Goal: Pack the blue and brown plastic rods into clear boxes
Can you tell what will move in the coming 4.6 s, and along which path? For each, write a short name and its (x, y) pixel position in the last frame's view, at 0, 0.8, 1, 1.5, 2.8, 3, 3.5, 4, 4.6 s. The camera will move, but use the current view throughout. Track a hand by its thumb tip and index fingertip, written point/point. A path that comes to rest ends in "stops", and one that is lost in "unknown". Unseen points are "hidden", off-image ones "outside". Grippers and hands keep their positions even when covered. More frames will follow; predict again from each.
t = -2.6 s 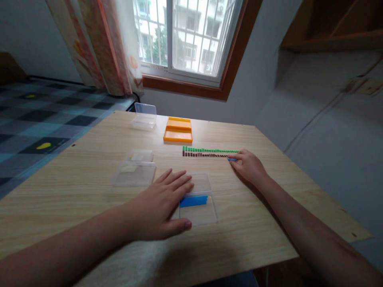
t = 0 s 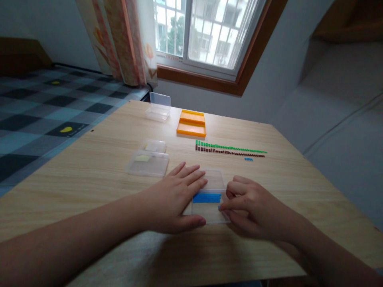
small blue plastic rod: (220, 209) (221, 199) (221, 198) (222, 197) hidden hidden hidden hidden hidden
small blue plastic rod: (245, 159) (245, 159) (245, 159) (245, 159) (240, 161) (240, 163) (227, 184) (217, 209) (222, 207)
right hand: (228, 210)/(223, 218) (229, 199)/(223, 205) (228, 199)/(224, 205) (227, 197)/(223, 204) (242, 163)/(239, 161) (243, 163)/(240, 165) (230, 183)/(228, 187) (224, 208)/(218, 213) (232, 209)/(224, 214)

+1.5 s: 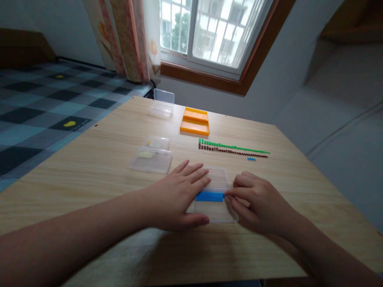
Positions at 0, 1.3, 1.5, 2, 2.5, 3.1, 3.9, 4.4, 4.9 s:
small blue plastic rod: (248, 159) (243, 161) (242, 163) (230, 183) (220, 208) (225, 206) (224, 197) hidden hidden
right hand: (230, 196)/(226, 203) (245, 162)/(242, 161) (245, 163)/(243, 164) (233, 182)/(231, 186) (226, 207)/(220, 212) (235, 208)/(226, 213) (233, 202)/(228, 207) (260, 155)/(253, 153) (251, 161)/(246, 161)

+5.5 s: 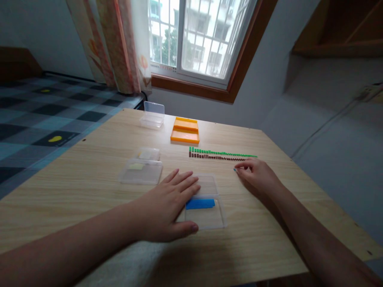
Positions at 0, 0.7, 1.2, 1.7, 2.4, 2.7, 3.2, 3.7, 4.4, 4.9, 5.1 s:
small blue plastic rod: (235, 169) (221, 197) (210, 213) (210, 215) (215, 207) (215, 206) (214, 206) (214, 206) hidden hidden hidden
right hand: (240, 168)/(236, 168) (224, 196)/(222, 200) (214, 214)/(216, 220) (221, 216)/(214, 222) (221, 209)/(217, 216) (221, 209)/(220, 217) (229, 190)/(223, 195) (249, 162)/(246, 160) (245, 164)/(241, 163) stops

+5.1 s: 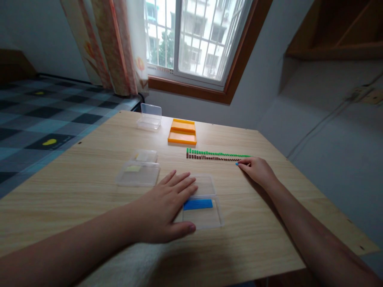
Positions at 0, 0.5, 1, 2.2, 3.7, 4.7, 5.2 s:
small blue plastic rod: (237, 164) (235, 164) (217, 193) (209, 213) (207, 201) stops
right hand: (240, 165)/(237, 164) (238, 165)/(235, 164) (223, 191)/(219, 194) (220, 217)/(226, 226) (218, 203)/(223, 212) stops

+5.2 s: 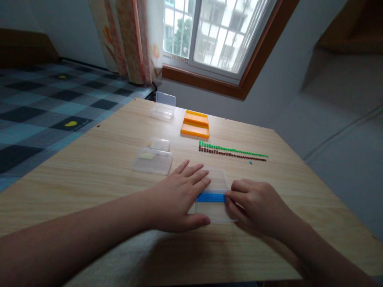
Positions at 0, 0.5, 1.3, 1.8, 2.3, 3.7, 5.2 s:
right hand: (228, 198)/(234, 208) (263, 158)/(256, 159) (251, 164)/(245, 162) (251, 163)/(247, 165) (251, 163)/(248, 164) (252, 167)/(247, 164) (250, 166)/(247, 163)

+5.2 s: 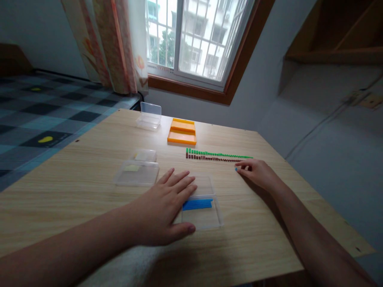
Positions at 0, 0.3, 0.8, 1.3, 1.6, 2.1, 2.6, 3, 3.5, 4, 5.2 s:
small blue plastic rod: (236, 168) (236, 169) (236, 169) (237, 171) (223, 192) (205, 218) (207, 220) (211, 217) (214, 213) (213, 203) (214, 202)
small blue plastic rod: (236, 169) (236, 169) (236, 169) (237, 171) (223, 192) (204, 218) (205, 219) (206, 217) stops
right hand: (238, 169)/(235, 167) (238, 170)/(235, 169) (238, 170)/(235, 170) (239, 172)/(238, 174) (226, 192)/(222, 194) (212, 217)/(209, 226) (214, 222)/(215, 231) (220, 218)/(215, 227) (220, 217)/(224, 226) (219, 208)/(224, 216) (216, 203)/(225, 213)

